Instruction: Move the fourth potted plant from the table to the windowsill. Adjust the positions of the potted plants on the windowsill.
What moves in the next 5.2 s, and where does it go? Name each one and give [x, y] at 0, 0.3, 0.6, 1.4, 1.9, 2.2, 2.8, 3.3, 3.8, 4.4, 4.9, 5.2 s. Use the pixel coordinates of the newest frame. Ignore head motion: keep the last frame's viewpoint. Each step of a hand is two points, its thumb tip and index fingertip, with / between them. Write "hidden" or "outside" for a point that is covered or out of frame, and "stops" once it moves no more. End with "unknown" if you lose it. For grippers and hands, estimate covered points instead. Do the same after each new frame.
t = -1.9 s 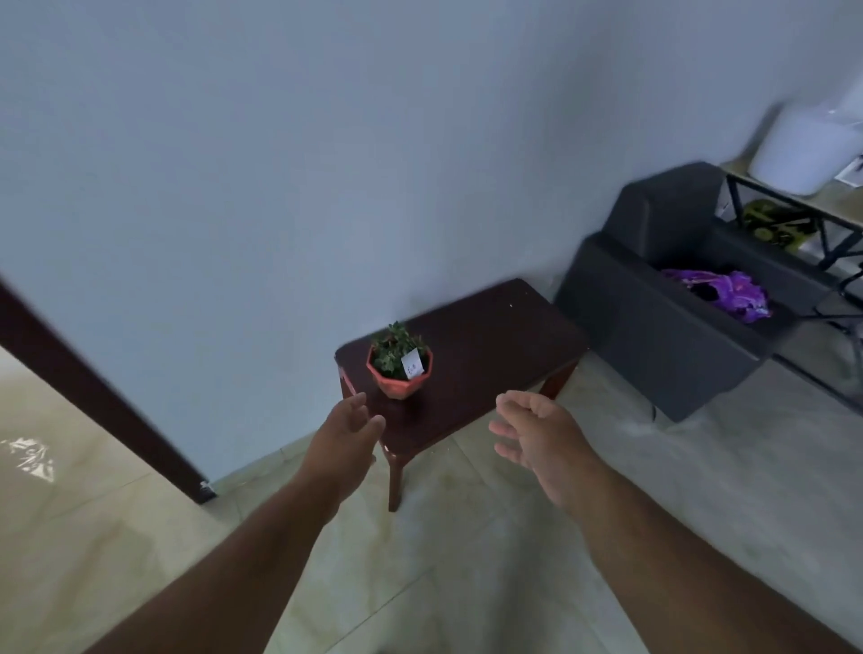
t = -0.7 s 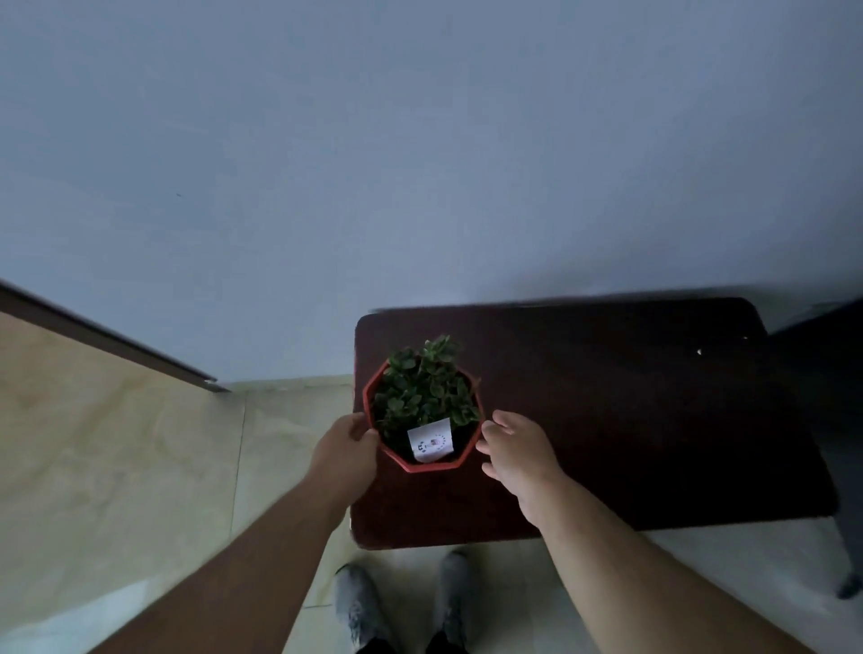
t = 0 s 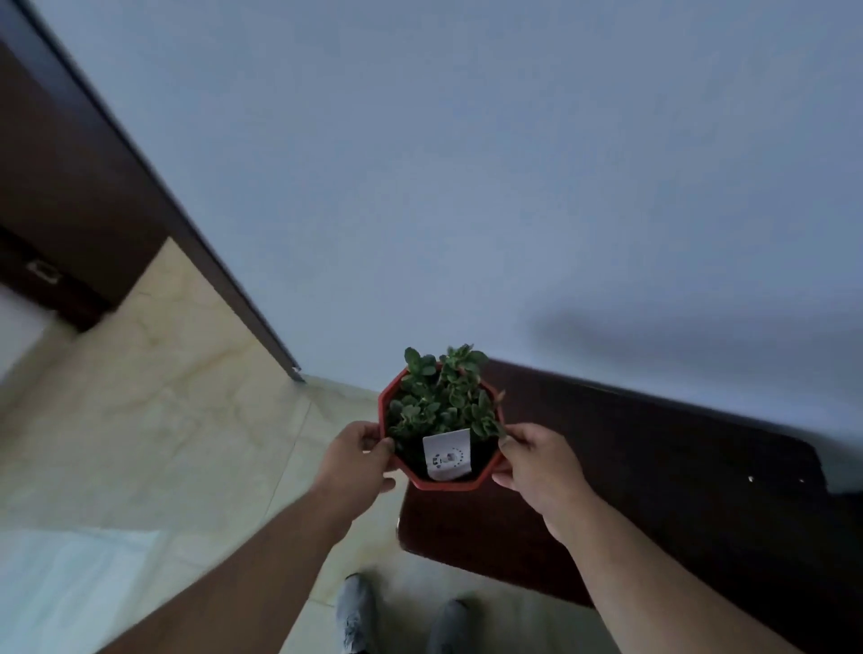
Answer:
plant in red octagonal pot: [442, 422] [268, 416] outside outside outside outside outside outside outside outside stops
left hand: [386, 441]/[393, 438] [180, 468]/[195, 470] outside outside outside outside outside outside outside outside outside outside
right hand: [504, 443]/[490, 439] [353, 417]/[337, 425] outside outside outside outside outside outside outside outside outside outside

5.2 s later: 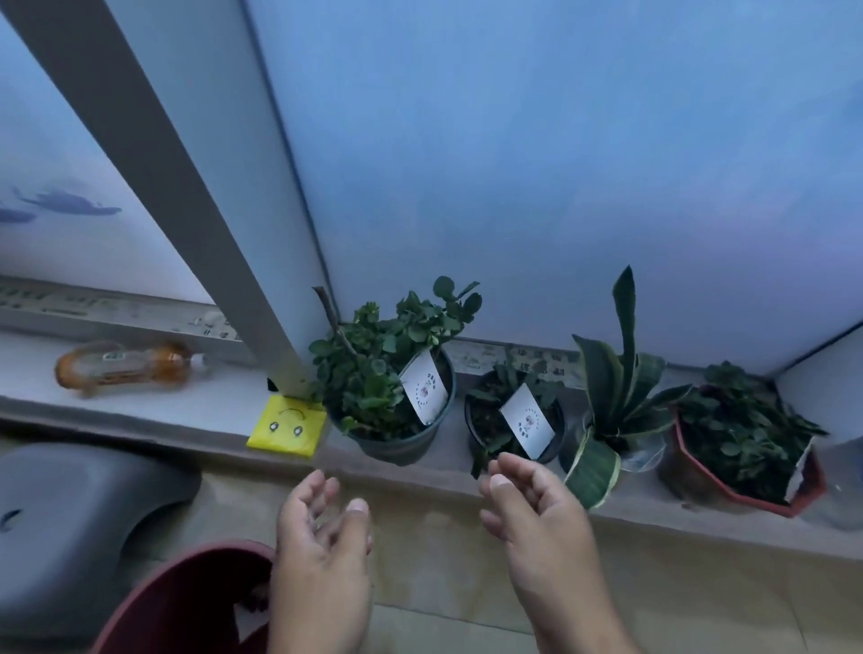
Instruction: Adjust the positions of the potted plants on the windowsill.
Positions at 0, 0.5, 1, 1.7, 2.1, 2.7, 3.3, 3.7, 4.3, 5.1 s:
left hand: [359, 504]/[329, 468] [360, 416]/[341, 404] [336, 410]/[333, 400] [343, 414]/[328, 393] [348, 418]/[344, 394] [505, 471]/[490, 443] [488, 442]/[484, 427] [496, 488]/[502, 488] [627, 494]/[625, 477] [613, 486]/[618, 456]
right hand: [493, 485]/[492, 464] [456, 382]/[441, 384] [441, 421]/[434, 423] [439, 436]/[437, 435] [470, 468]/[465, 481] [563, 429]/[562, 444] [544, 448]/[539, 459] [565, 540]/[556, 527] [656, 455]/[631, 452] [665, 467]/[633, 447]

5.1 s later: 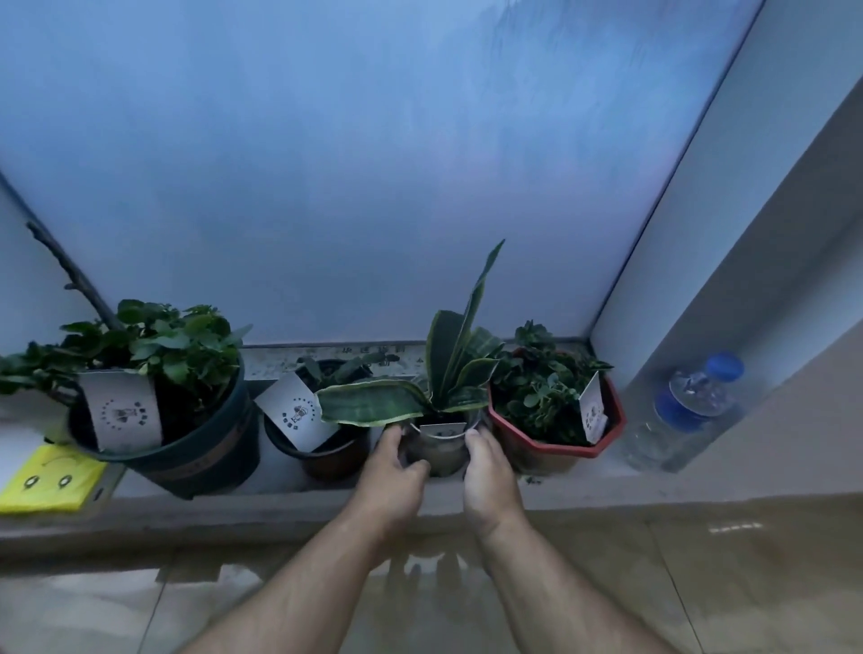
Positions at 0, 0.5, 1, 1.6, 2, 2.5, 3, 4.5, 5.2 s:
leafy plant in large green pot: [159, 401] [159, 401] [159, 401] [159, 401] [159, 401] [159, 401] [181, 392] [188, 401] [188, 401]
left hand: [425, 464]/[422, 429] [518, 465]/[495, 420] [522, 432]/[498, 401] [531, 448]/[543, 427] [280, 407]/[298, 391] [82, 440]/[79, 388] [67, 460]/[108, 399] [261, 450]/[271, 413] [276, 440]/[276, 379]
right hand: [470, 430]/[452, 422] [659, 417]/[649, 449] [615, 442]/[607, 438] [609, 455]/[605, 459] [500, 420]/[507, 426] [124, 439]/[93, 414] [123, 464]/[98, 415] [314, 381]/[310, 348] [345, 394]/[332, 367]

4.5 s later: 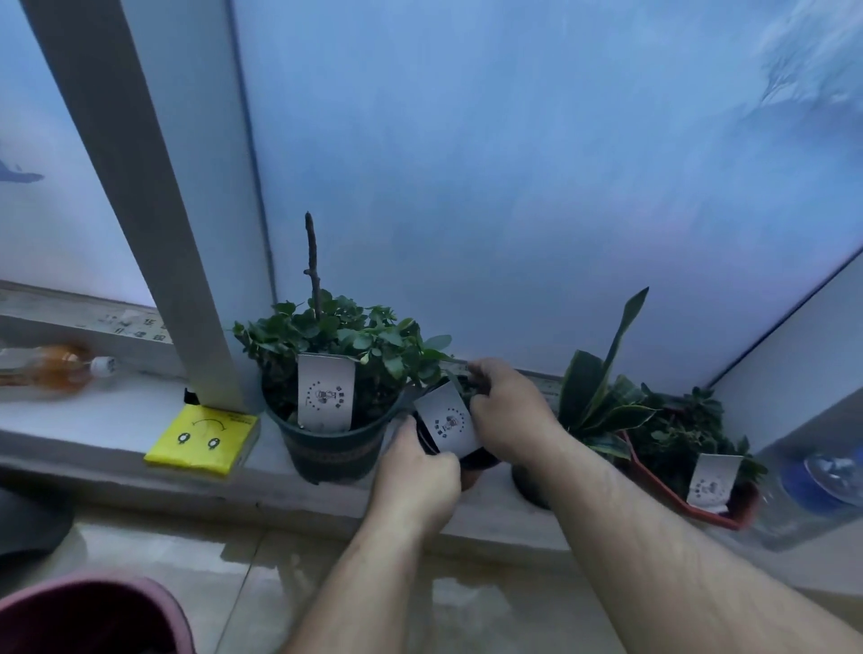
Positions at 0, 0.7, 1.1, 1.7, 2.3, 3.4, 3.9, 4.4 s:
plant in red octagonal pot: [690, 458] [690, 458] [690, 458] [690, 458] [690, 458] [690, 458] [661, 449] [642, 450]
left hand: [449, 457]/[456, 424] [451, 449]/[444, 390] [454, 456]/[458, 392] [451, 444]/[448, 388] [573, 491]/[568, 438] [621, 481]/[614, 428] [706, 520]/[694, 458] [693, 517]/[695, 459]
right hand: [485, 400]/[469, 366] [514, 417]/[488, 389] [511, 419]/[491, 391] [522, 414]/[501, 377] [631, 485]/[622, 450] [779, 478]/[768, 458] [751, 511]/[737, 481] [761, 511]/[748, 487]

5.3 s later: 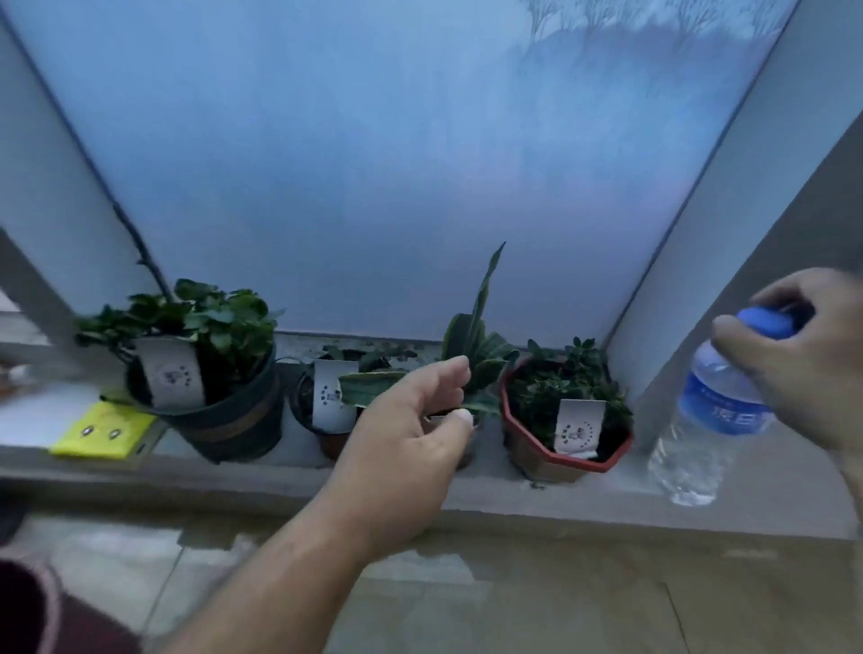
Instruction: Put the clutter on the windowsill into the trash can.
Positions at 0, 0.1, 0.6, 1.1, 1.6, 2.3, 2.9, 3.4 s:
yellow smiley tissue pack: [106, 432] [106, 432] [106, 432] [106, 432] [99, 429] outside outside outside
maroon plastic trash can: [40, 610] [40, 610] [40, 610] [40, 610] [40, 610] [40, 610] [37, 630] [81, 532]

